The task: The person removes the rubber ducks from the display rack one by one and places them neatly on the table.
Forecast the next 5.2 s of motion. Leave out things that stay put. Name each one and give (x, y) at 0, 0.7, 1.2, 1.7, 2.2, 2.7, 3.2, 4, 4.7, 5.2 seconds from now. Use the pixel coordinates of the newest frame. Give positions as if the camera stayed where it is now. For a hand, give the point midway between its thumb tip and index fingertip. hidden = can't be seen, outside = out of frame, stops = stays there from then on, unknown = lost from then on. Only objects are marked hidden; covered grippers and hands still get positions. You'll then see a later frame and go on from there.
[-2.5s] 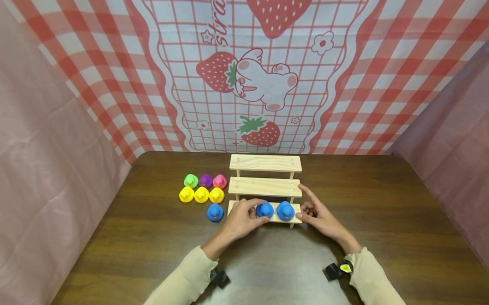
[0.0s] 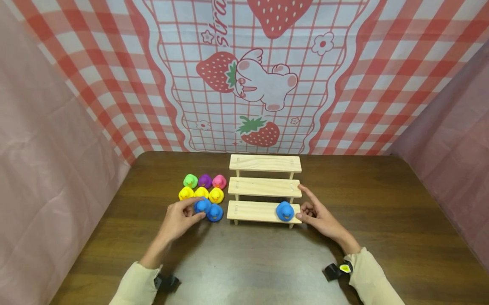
left hand: (211, 206) (205, 208) (205, 210) (205, 209) (205, 206) (217, 201) (242, 201) (286, 206) (294, 212) (294, 213)

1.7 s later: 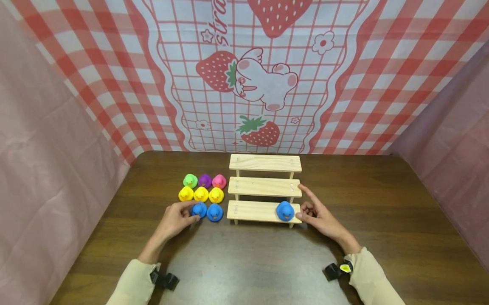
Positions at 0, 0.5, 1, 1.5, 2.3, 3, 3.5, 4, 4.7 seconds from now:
left hand: (205, 209) (205, 206) (217, 201) (242, 201) (286, 205) (295, 211) stops

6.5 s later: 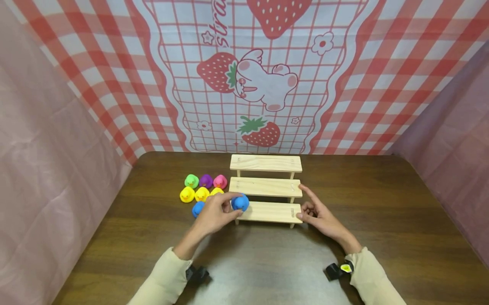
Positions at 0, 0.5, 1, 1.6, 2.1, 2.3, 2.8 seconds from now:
blue rubber duck: (240, 202) (222, 200) (201, 198) (185, 201) (183, 207) stops
left hand: (247, 203) (229, 201) (209, 199) (192, 202) (190, 206) stops

